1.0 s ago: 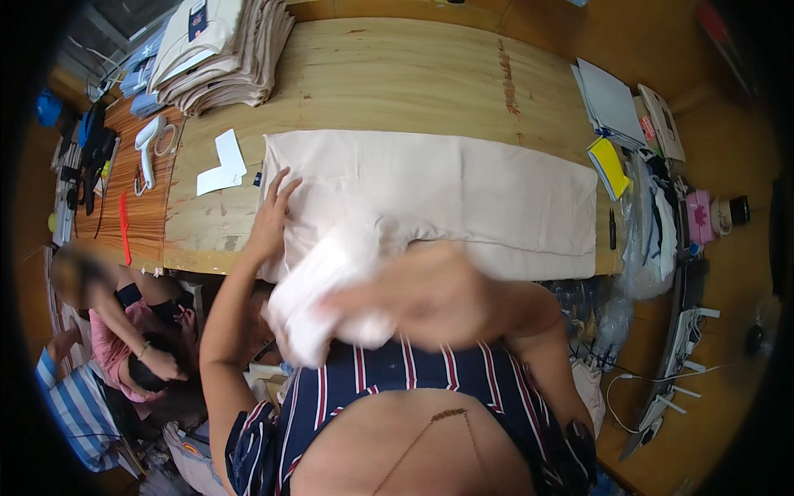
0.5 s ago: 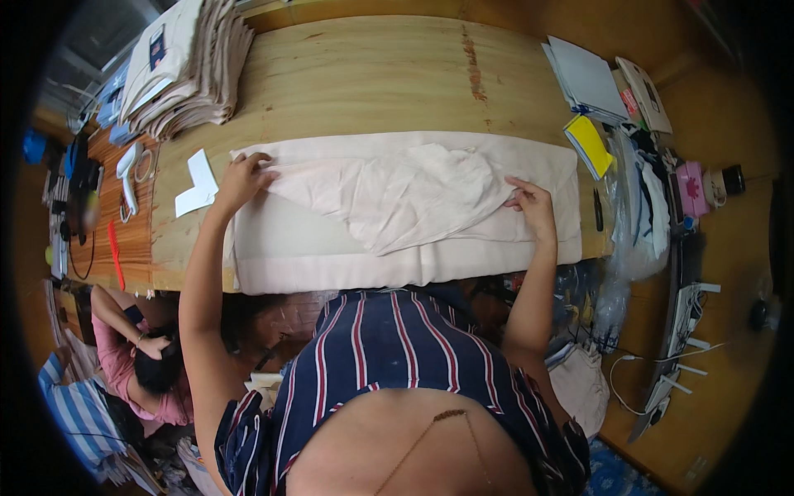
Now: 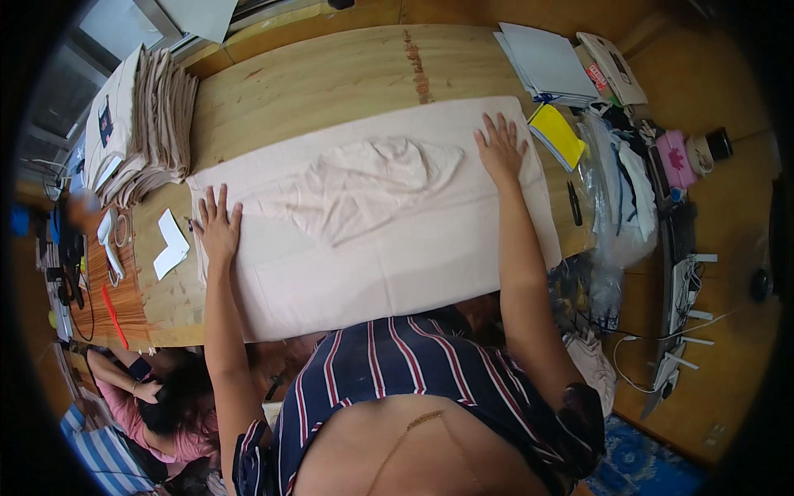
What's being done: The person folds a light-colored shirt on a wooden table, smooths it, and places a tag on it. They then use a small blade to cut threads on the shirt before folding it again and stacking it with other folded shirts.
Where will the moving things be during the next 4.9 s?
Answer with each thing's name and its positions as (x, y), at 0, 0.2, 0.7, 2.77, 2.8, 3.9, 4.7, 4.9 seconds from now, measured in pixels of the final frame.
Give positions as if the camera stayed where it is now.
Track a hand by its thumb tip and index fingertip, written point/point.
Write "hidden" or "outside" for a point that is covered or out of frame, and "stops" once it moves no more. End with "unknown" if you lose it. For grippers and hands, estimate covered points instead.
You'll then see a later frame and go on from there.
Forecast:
pale pink shirt: (372, 221) (375, 209) (378, 222) (310, 225) (309, 226) (354, 224) (301, 238) (286, 240)
left hand: (239, 208)/(224, 186) (213, 219)/(194, 201) (289, 373)/(286, 354) (230, 289)/(214, 274) (229, 287)/(212, 273) (252, 257)/(236, 231) (307, 175)/(333, 172) (329, 195)/(301, 172)
right hand: (478, 134)/(490, 115) (506, 138)/(505, 117) (552, 274)/(545, 256) (260, 84)/(263, 71) (259, 77)/(260, 63) (514, 219)/(534, 208) (372, 244)/(356, 228) (352, 278)/(334, 264)

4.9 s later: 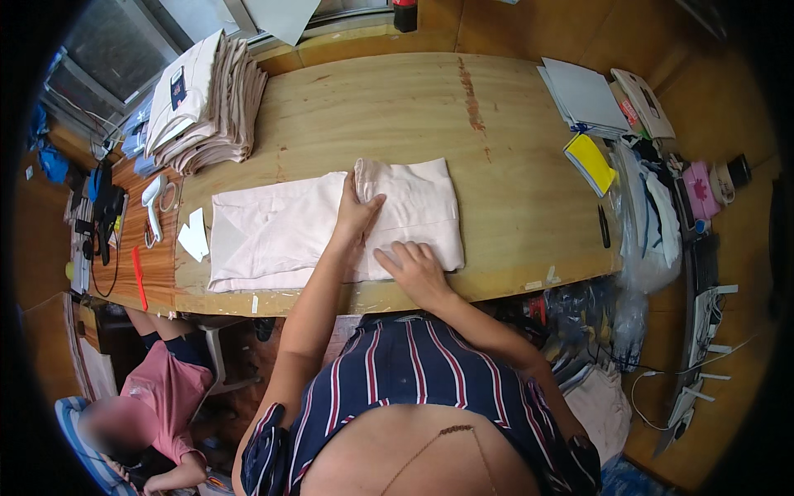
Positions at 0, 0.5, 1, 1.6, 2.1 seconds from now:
pale pink shirt: (337, 226) (337, 226) (330, 227) (367, 237) (394, 236)
left hand: (384, 191)/(359, 169) (456, 262)/(453, 217) (453, 268)/(450, 233) (389, 246)/(388, 227) (328, 239)/(314, 238)
right hand: (395, 269)/(381, 253) (452, 157)/(452, 153) (401, 202)/(383, 181) (465, 144)/(460, 134) (373, 165)/(381, 156)

